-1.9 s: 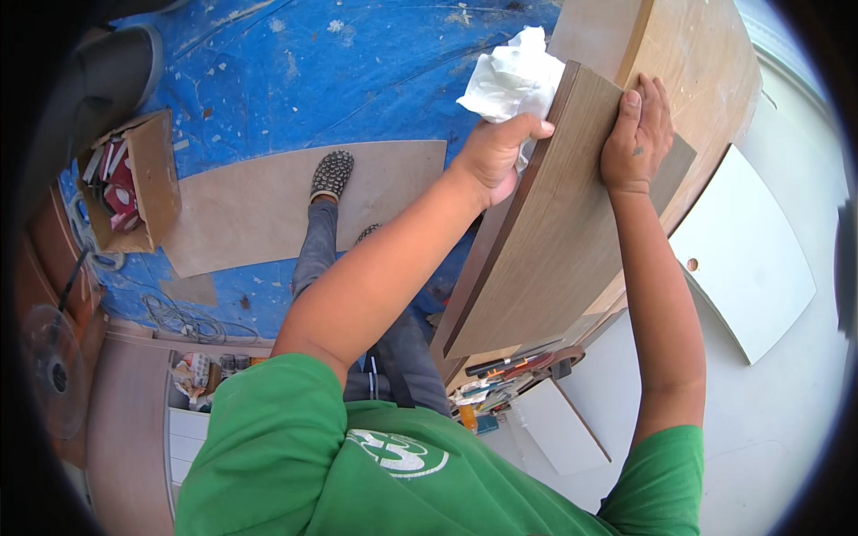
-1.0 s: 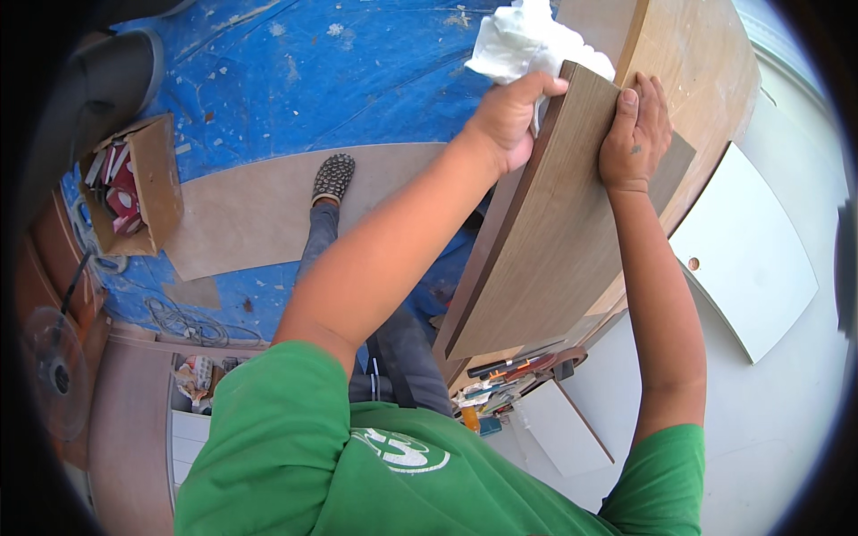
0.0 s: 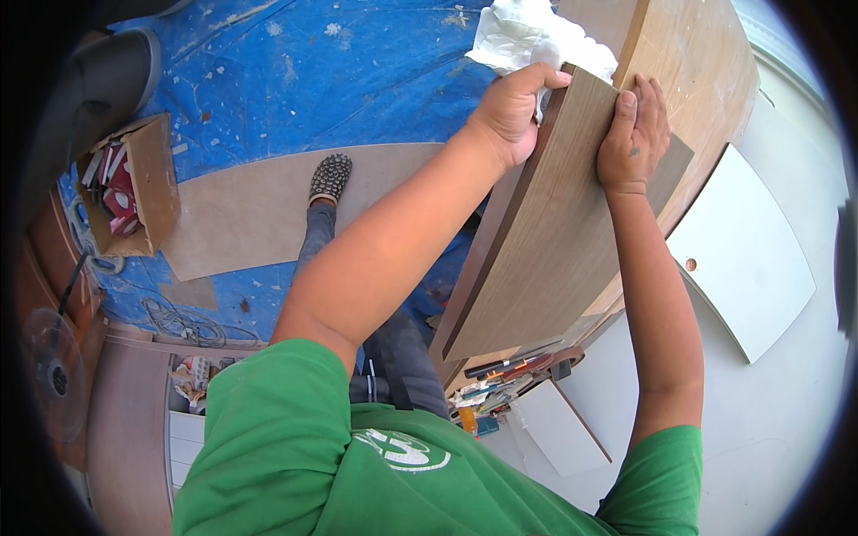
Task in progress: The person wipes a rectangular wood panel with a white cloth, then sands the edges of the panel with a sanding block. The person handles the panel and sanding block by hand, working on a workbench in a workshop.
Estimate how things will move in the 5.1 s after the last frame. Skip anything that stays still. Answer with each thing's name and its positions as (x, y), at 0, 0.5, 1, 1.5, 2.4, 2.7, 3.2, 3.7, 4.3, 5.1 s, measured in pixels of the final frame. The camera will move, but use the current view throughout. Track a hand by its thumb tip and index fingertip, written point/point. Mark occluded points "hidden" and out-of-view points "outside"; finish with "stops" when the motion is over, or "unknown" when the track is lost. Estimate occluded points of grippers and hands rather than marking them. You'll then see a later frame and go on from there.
brown wood-grain panel: hidden hidden hidden hidden (557, 238) (566, 264) (566, 264) (566, 264) (563, 230) (564, 243)
white cloth: (532, 40) (530, 40) (528, 42) (494, 66) (461, 117) (455, 164) (465, 207) (428, 200) (502, 276) (497, 276)
left hand: (564, 74)/(565, 56) (565, 78)/(568, 56) (557, 62)/(557, 49) (509, 63)/(506, 42) (494, 153)/(459, 144) (485, 204)/(448, 196) (480, 248)/(443, 235) (453, 232)/(438, 202) (499, 311)/(495, 267) (488, 310)/(480, 275)

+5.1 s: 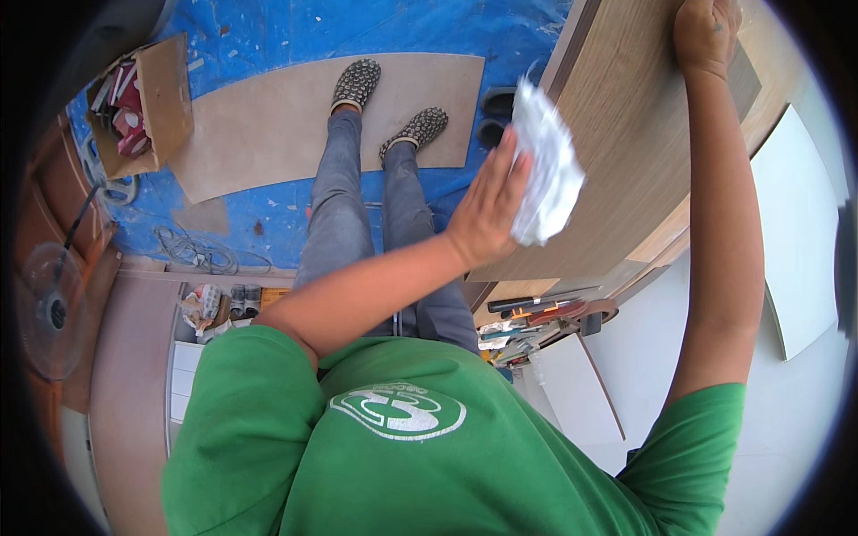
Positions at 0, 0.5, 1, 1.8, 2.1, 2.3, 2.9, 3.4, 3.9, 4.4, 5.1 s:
brown wood-grain panel: (623, 147) (614, 157) (605, 166) (616, 166) (615, 159) (614, 159) (625, 117) (645, 138) (658, 169) (657, 177) (627, 160)
white cloth: (543, 167) (453, 257) (467, 148) (637, 126) (597, 30) (593, 15) (625, 161) (697, 86) (713, 81) (583, 254) (584, 247)
left hand: (527, 215)/(524, 155) (451, 296)/(440, 286) (467, 196)/(468, 158) (632, 186)/(667, 152) (607, 96)/(654, 45) (621, 91)/(650, 32) (606, 196)/(636, 181) (642, 185)/(660, 124) (645, 180)/(664, 99) (642, 165)/(661, 107) (619, 143)/(647, 98)

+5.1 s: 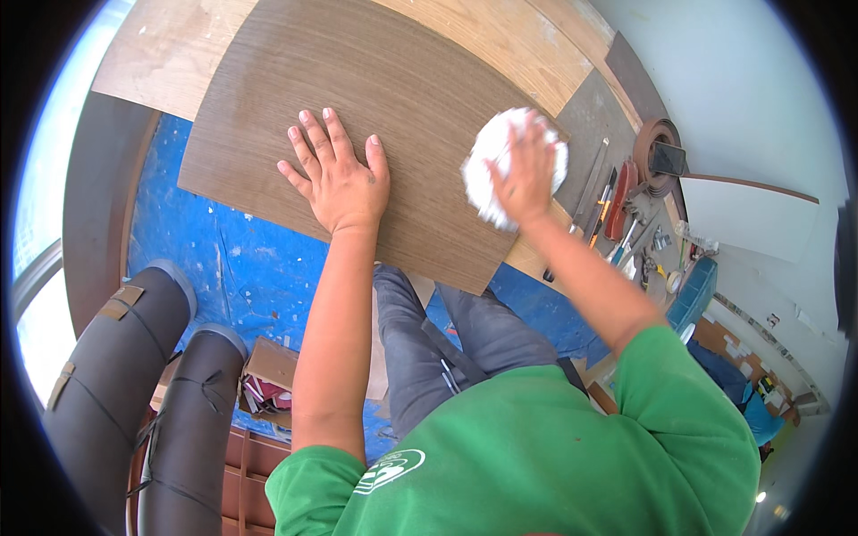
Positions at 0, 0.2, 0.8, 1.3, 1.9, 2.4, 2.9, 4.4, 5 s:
brown wood-grain panel: (382, 134) (381, 134) (382, 139) (383, 143) (335, 161) (315, 154) (322, 152) (342, 139) (338, 137)
white cloth: (513, 166) (475, 240) (480, 245) (535, 151) (289, 96) (244, 113) (347, 15) (402, 32) (402, 31)
right hand: (482, 160)/(508, 118) (442, 263)/(443, 215) (445, 263)/(455, 215) (505, 146)/(531, 107) (261, 132)/(236, 115) (227, 155)/(204, 138) (310, 24)/(301, 2) (369, 24)/outside (369, 23)/outside

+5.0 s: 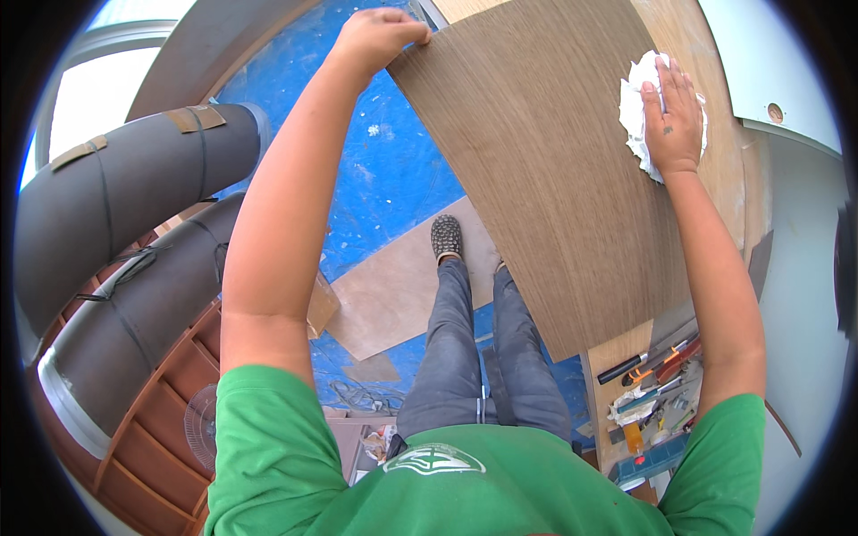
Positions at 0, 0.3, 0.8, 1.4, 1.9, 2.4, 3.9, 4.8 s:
brown wood-grain panel: (556, 154) (556, 156) (558, 154) (557, 157) (560, 158) (557, 159) (569, 170) (567, 171)
white cloth: (661, 115) (660, 116) (661, 116) (661, 116) (662, 115) (661, 115) (491, 78) (562, 87)
left hand: (423, 37)/(417, 40) (389, 56)/(389, 56) (431, 39)/(428, 39) (587, 27)/outside (561, 54)/(525, 2) (436, 94)/(369, 65) (526, 212)/(478, 168) (526, 212)/(480, 166)
right hand: (645, 86)/(656, 57) (644, 86)/(656, 58) (645, 87)/(656, 60) (644, 87)/(657, 61) (646, 86)/(659, 60) (646, 85)/(660, 58) (445, 68)/(445, 35) (529, 81)/(524, 51)

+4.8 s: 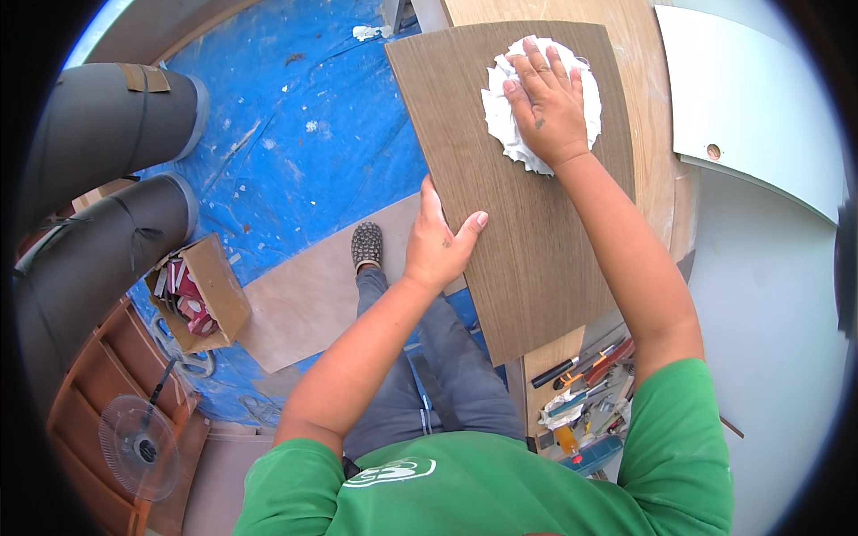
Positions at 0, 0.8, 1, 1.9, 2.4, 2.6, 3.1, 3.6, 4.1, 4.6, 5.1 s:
brown wood-grain panel: (526, 181) (545, 196) (541, 185) (537, 200) (524, 196) (511, 185) (512, 187) (682, 302) (738, 245) (693, 185) (751, 201)
white cloth: (542, 105) (612, 237) (609, 294) (611, 274) (600, 356) (593, 399) (575, 392) stops
left hand: (482, 215)/(440, 167) (534, 175)/(537, 112) (559, 148)/(555, 97) (541, 132)/(537, 84) (528, 129)/(524, 78) (433, 140)/(394, 98) (418, 174)/(414, 183) (673, 196)/(616, 204) (758, 192)/(724, 181) unknown
right hand: (506, 95)/(508, 68) (599, 212)/(623, 193) (601, 268)/(626, 255) (598, 247)/(615, 228) (610, 349)/(621, 341) (599, 380)/(609, 373) (541, 374)/(540, 361) (626, 419)/(647, 402) (720, 345)/(733, 333) (706, 357)/(715, 348) (711, 355)/(717, 350)

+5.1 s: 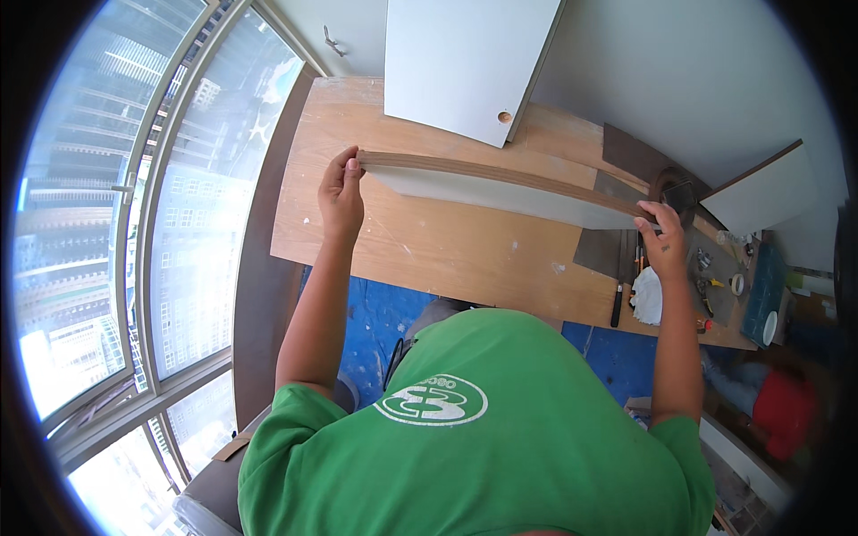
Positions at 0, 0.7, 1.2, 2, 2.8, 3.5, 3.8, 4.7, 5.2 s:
brown wood-grain panel: (499, 190) (508, 191) (532, 196) (527, 186) (559, 248) (661, 299) (674, 301) (689, 312) (683, 302)
metal file with black handle: (621, 279) (621, 279) (621, 279) (621, 279) (621, 279) (612, 268) (621, 290) (662, 309) (682, 307)
left hand: (357, 158)/(359, 148) (342, 158)/(347, 150) (336, 160)/(336, 145) (349, 174)/(339, 154) (624, 268)/(614, 188) (649, 308)/(664, 276) (660, 304)/(696, 268) (695, 293)/(716, 274) (692, 286)/(711, 252)
right hand: (637, 219)/(643, 205) (630, 217)/(635, 201) (651, 233)/(663, 209) (640, 202)/(635, 199) (598, 279)/(586, 271) (600, 281)/(607, 277) (604, 292)/(605, 286) (648, 288)/(632, 287) (667, 288)/(647, 274)

